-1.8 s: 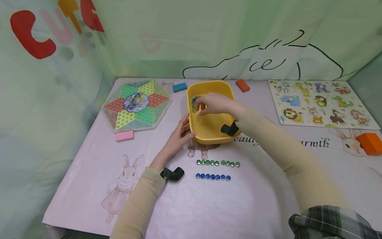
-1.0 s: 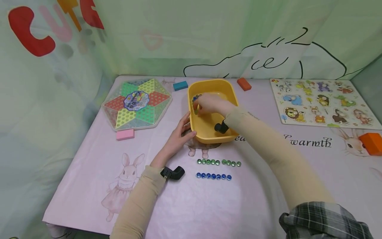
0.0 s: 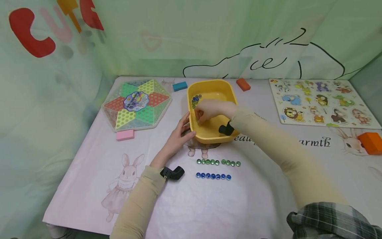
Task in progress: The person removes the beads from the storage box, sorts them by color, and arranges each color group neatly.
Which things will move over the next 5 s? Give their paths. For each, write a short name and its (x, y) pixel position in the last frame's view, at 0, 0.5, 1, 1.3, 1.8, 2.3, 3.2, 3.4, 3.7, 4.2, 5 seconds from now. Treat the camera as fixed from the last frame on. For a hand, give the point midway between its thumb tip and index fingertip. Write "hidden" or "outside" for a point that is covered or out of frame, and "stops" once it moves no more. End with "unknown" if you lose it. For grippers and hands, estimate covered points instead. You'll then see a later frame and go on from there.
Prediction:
green glass bead: (198, 119) (210, 123) (227, 139) (239, 154) (244, 164) stops
right hand: (207, 121) (220, 124) (237, 140) (248, 154) (253, 164) (252, 163) (227, 125) (219, 117) (212, 111) (203, 109) (205, 114)

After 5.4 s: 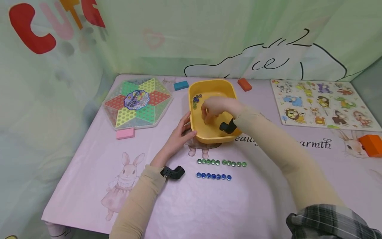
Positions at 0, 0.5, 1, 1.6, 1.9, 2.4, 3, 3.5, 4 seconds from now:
green glass bead: hidden (214, 120) (233, 133) (250, 164) stops
right hand: (213, 119) (224, 120) (243, 135) (258, 164) (258, 165) (259, 166) (246, 133) (225, 115) (213, 110)

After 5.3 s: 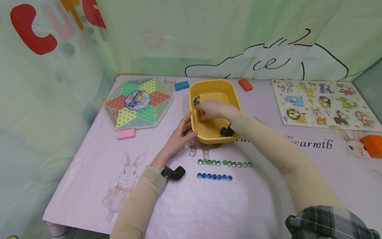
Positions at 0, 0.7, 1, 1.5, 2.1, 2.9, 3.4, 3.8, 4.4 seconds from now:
green glass bead: hidden (213, 114) (218, 126) (244, 147) (257, 164) stops
right hand: (208, 119) (223, 117) (227, 128) (253, 149) (266, 165) (260, 153) (232, 135) (217, 120) (210, 113)

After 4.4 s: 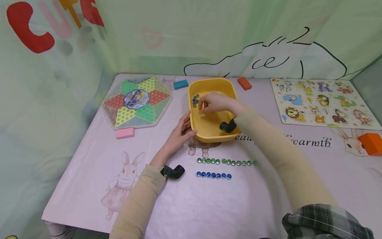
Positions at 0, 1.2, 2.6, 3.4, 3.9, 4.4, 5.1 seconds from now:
green glass bead: (195, 106) hidden (221, 123) (252, 148) (263, 164) stops
right hand: (209, 111) (204, 115) (232, 125) (261, 150) (271, 167) (270, 166) (265, 157)

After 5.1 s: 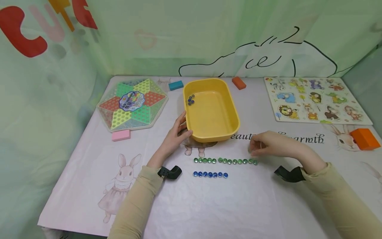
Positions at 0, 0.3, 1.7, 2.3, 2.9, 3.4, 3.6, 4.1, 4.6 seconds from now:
blue glass bead: hidden hidden hidden hidden (197, 108) (207, 118) (212, 128) (229, 161) (232, 174)
right hand: (259, 154) (244, 147) (201, 105) (199, 108) (207, 109) (216, 119) (221, 129) (238, 162) (241, 175)

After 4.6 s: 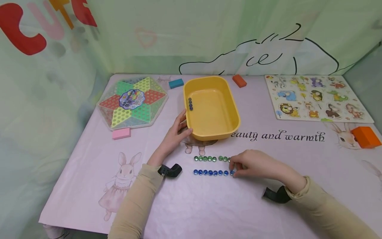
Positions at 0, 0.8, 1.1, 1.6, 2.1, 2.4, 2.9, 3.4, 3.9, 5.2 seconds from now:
blue glass bead: (191, 108) (191, 108) (191, 108) (191, 108) (191, 108) (191, 108) (191, 108) (193, 116) (203, 111) (233, 157)
right hand: (241, 173) (236, 165) (230, 149) (210, 119) (204, 107) (203, 108) (200, 109) (202, 115) (214, 113) (243, 158)

